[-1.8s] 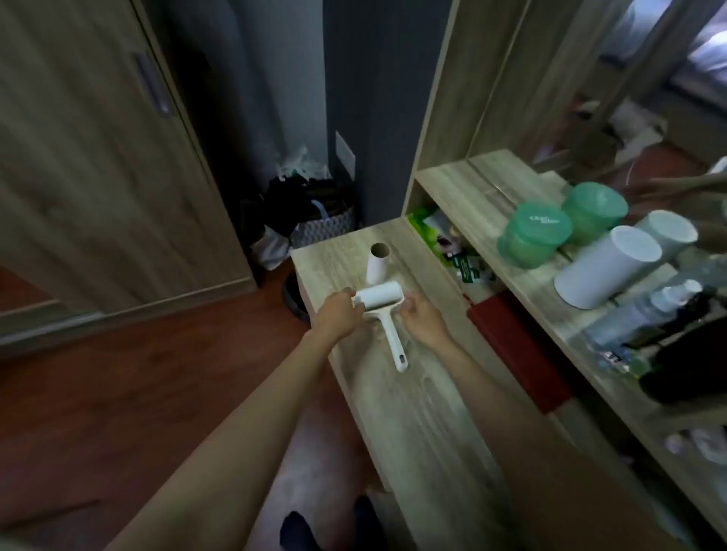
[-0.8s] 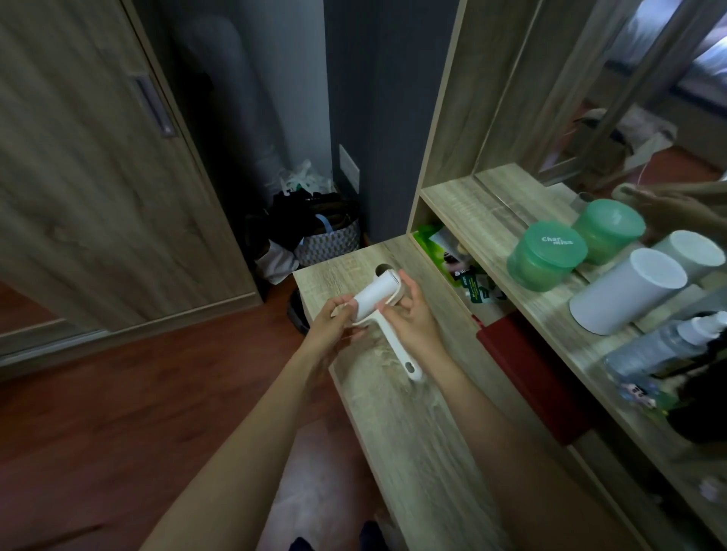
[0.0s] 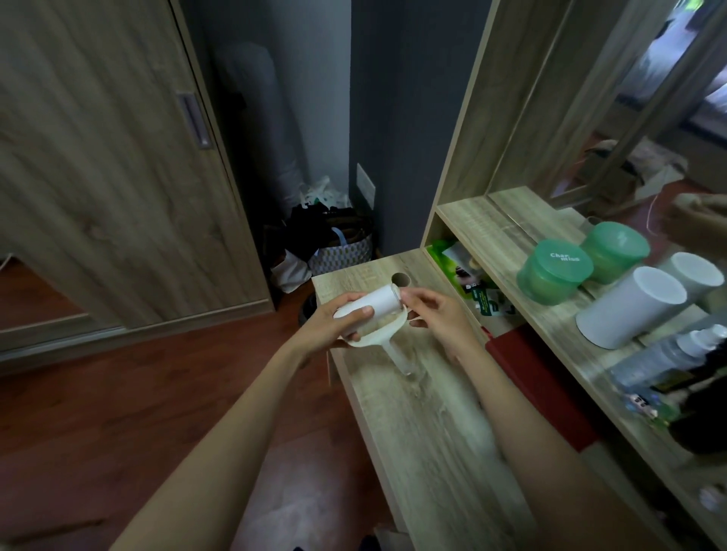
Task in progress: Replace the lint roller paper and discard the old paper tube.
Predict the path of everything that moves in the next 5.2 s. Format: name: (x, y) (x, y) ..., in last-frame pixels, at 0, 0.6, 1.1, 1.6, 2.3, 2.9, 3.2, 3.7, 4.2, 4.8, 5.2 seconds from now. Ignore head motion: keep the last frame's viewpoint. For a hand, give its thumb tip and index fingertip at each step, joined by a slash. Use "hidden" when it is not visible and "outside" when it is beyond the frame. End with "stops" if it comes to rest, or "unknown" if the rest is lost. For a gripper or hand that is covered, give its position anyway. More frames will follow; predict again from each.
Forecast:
white lint roller handle: (385, 342) (370, 352) (373, 348) (365, 349) (372, 353) (375, 361) (380, 365) (373, 372) (366, 375) (385, 375) (393, 379)
white paper tube: (370, 306) (361, 315) (369, 307) (358, 305) (366, 310) (367, 317) (372, 320) (367, 325) (363, 330) (379, 331) (386, 336)
left hand: (373, 309)/(374, 301) (368, 322)/(362, 320) (375, 316)/(366, 314) (363, 313)/(355, 315) (377, 325)/(382, 289) (379, 329)/(384, 297) (380, 331)/(388, 299) (378, 335)/(388, 305) (374, 339)/(382, 311) (388, 339)/(394, 313) (397, 342)/(403, 317)
right hand: (402, 296)/(398, 293) (389, 314)/(389, 310) (397, 308)/(398, 304) (387, 304)/(384, 297) (391, 304)/(390, 304) (392, 311)/(388, 315) (396, 313)/(395, 317) (394, 324)/(389, 318) (391, 328)/(388, 322) (406, 329)/(400, 325) (409, 331)/(403, 330)

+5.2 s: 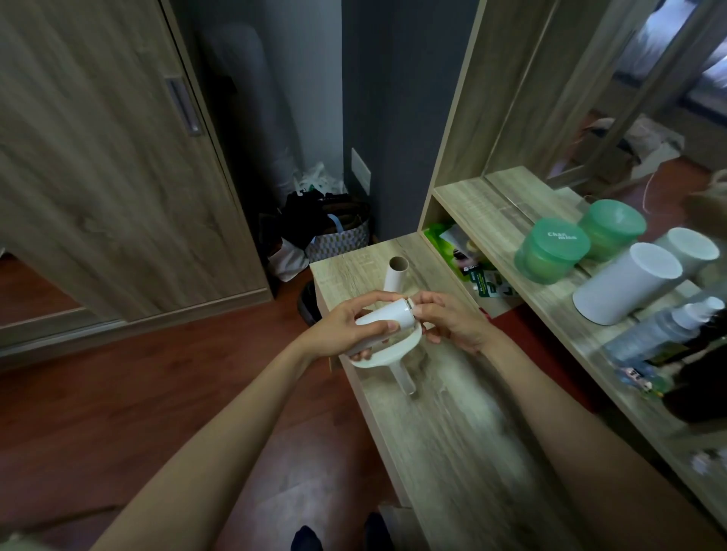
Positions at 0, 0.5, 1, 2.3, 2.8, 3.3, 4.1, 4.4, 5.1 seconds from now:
white lint roller handle: (393, 360) (392, 360) (393, 361) (399, 364) (406, 363) (418, 356) (427, 355) (429, 355) (426, 348)
white paper tube: (385, 318) (382, 318) (381, 321) (374, 328) (379, 327) (386, 331) (374, 317) (366, 318) (352, 301)
left hand: (396, 323)/(402, 299) (394, 325)/(400, 297) (396, 324)/(400, 297) (386, 315)/(381, 322) (388, 311)/(385, 321) (386, 313)/(395, 321) (375, 303)/(388, 317) (366, 304)/(375, 314) (348, 292)/(350, 299)
right hand: (408, 312)/(402, 312) (398, 313)/(401, 311) (400, 311)/(398, 310) (398, 312)/(399, 308) (397, 313)/(405, 309) (411, 315)/(408, 305) (426, 319)/(423, 305) (428, 318)/(423, 311) (378, 289)/(370, 290)

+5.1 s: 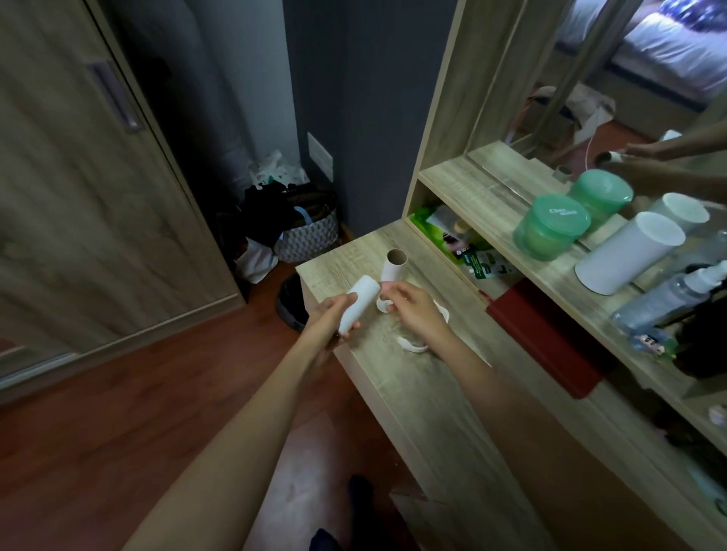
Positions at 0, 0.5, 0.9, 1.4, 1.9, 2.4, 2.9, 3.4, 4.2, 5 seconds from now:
white paper tube: (358, 304) (358, 274) (374, 271) (379, 268) (385, 265) (404, 264) (407, 258) (408, 259) (410, 262) (406, 265)
left hand: (353, 296)/(353, 302) (339, 272)/(348, 279) (351, 278)/(357, 275) (354, 273)/(359, 270) (362, 268)/(364, 264) (395, 269)/(387, 249) (396, 262)/(390, 241) (401, 260)/(395, 243) (400, 264)/(395, 245) (393, 268)/(391, 249)
right hand: (387, 288)/(377, 290) (367, 265)/(379, 277) (385, 263)/(385, 266) (392, 260)/(403, 256) (400, 260)/(400, 255) (417, 260)/(409, 253) (422, 256)/(414, 249) (423, 256)/(413, 250) (425, 256)/(416, 251) (419, 261)/(412, 256)

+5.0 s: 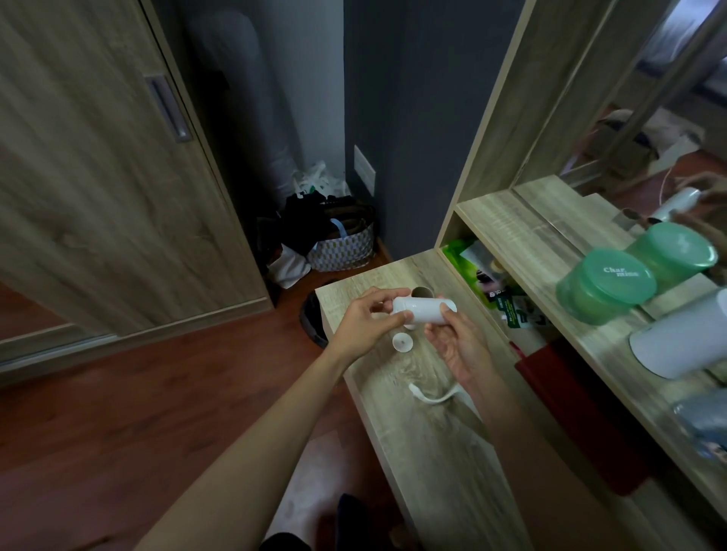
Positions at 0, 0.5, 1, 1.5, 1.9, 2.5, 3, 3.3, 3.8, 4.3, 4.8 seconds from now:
white paper tube: (425, 310) (429, 311) (429, 308) (430, 309) (431, 311) (432, 309) (436, 313) (428, 319) (440, 333) (416, 309) (291, 282)
round white end cap: hidden hidden hidden (400, 307) (399, 310) (401, 307) (402, 311) (384, 320) (371, 337) stops
left hand: (409, 313)/(410, 291) (398, 314)/(402, 299) (408, 319)/(409, 298) (407, 312)/(409, 292) (408, 315)/(411, 296) (415, 316)/(418, 293) (413, 318)/(415, 296) (393, 320)/(394, 305) (369, 334)/(374, 325) (375, 293)/(379, 273) (266, 269)/(264, 257)
right hand: (440, 307)/(434, 300) (445, 306)/(446, 293) (448, 305)/(450, 288) (451, 300)/(445, 302) (451, 302)/(445, 303) (455, 298)/(446, 302) (456, 300)/(447, 303) (452, 310)/(445, 309) (461, 327)/(456, 323) (442, 299)/(439, 292) (323, 262)/(327, 255)

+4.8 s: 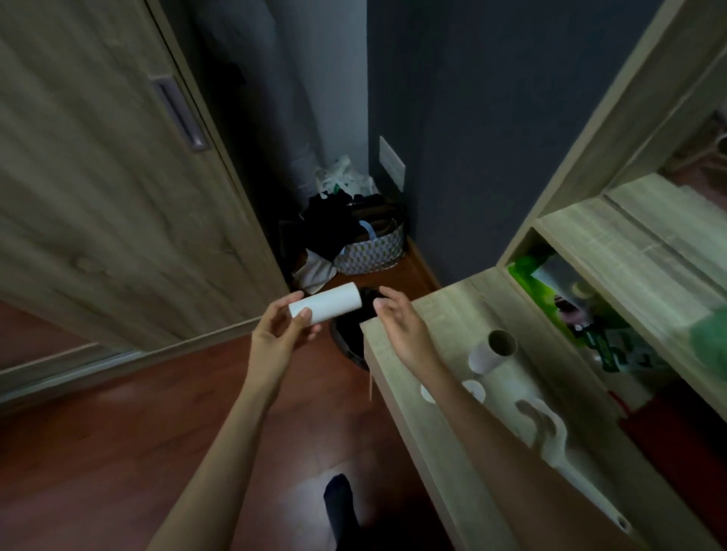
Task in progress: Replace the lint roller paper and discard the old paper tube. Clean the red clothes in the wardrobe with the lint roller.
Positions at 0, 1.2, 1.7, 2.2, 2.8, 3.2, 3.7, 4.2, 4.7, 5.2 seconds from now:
white paper tube: (326, 304) (364, 335) (374, 334) (374, 334) hidden hidden hidden hidden hidden hidden
white lint paper roll: (492, 352) (492, 352) (492, 352) (492, 352) (492, 352) (488, 358) (468, 363) (466, 361) (429, 354) (414, 362)
round white end cap: (474, 392) (474, 392) (474, 392) (474, 392) (474, 392) (474, 392) (474, 392) (474, 392) (474, 392) (461, 371)
round white end cap: (427, 393) (427, 393) (427, 393) (427, 393) (427, 393) (437, 390) (428, 358) (426, 361) hidden hidden
left hand: (307, 314)/(304, 298) (351, 326)/(348, 311) (328, 308)/(334, 297) (336, 323)/(348, 313) (438, 415)/(431, 371) (440, 401)/(434, 372) (429, 359)/(429, 343) (428, 366)/(426, 347) (409, 357)/(402, 337) (394, 364)/(388, 348)
right hand: (377, 302)/(378, 290) (384, 293)/(392, 289) (382, 290)/(389, 287) (411, 292)/(402, 286) (485, 345)/(487, 317) (492, 350)/(488, 325) (500, 361)/(493, 340) (496, 358)/(489, 340) (487, 352)/(477, 343) (460, 372)/(462, 356)

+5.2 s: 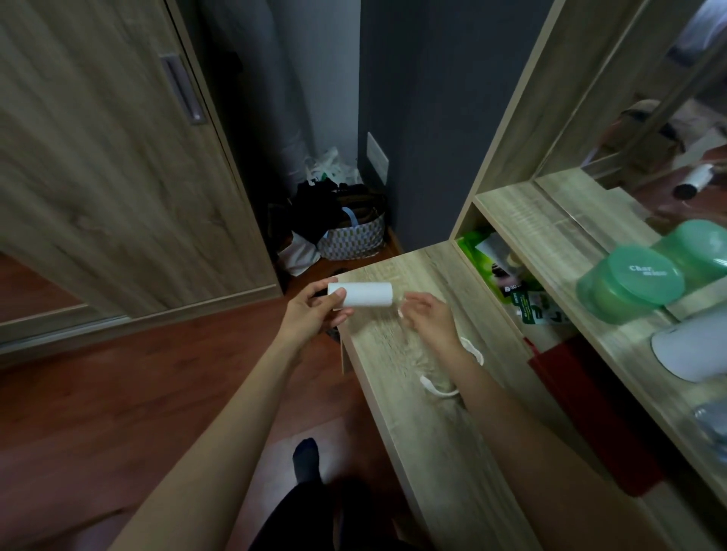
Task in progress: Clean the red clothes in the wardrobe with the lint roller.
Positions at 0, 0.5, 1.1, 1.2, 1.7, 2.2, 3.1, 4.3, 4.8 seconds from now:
white lint roller handle: (452, 392) (452, 392) (452, 392) (452, 392) (471, 388) (447, 365) (430, 356) (414, 345) (410, 327)
white lint paper roll: (361, 294) (371, 289) (393, 303) (396, 309) (399, 326) (391, 318) (395, 313) (390, 317) (383, 301)
round white end cap: (402, 309) (404, 289) hidden hidden hidden hidden hidden hidden hidden
left hand: (344, 292)/(341, 282) (354, 288)/(351, 279) (391, 318)/(390, 301) (401, 319)/(396, 307) (412, 317)/(403, 323) (396, 303)/(386, 292) (402, 310)/(387, 289) (395, 316)/(393, 287) (387, 298)/(386, 268)
right hand: (400, 307)/(403, 298) (405, 289)/(404, 286) (420, 300)/(416, 287) (425, 304)/(420, 291) (474, 359)/(484, 372) (450, 317)/(445, 322) (443, 298)/(441, 302) (424, 298)/(419, 311) (418, 293)/(412, 315)

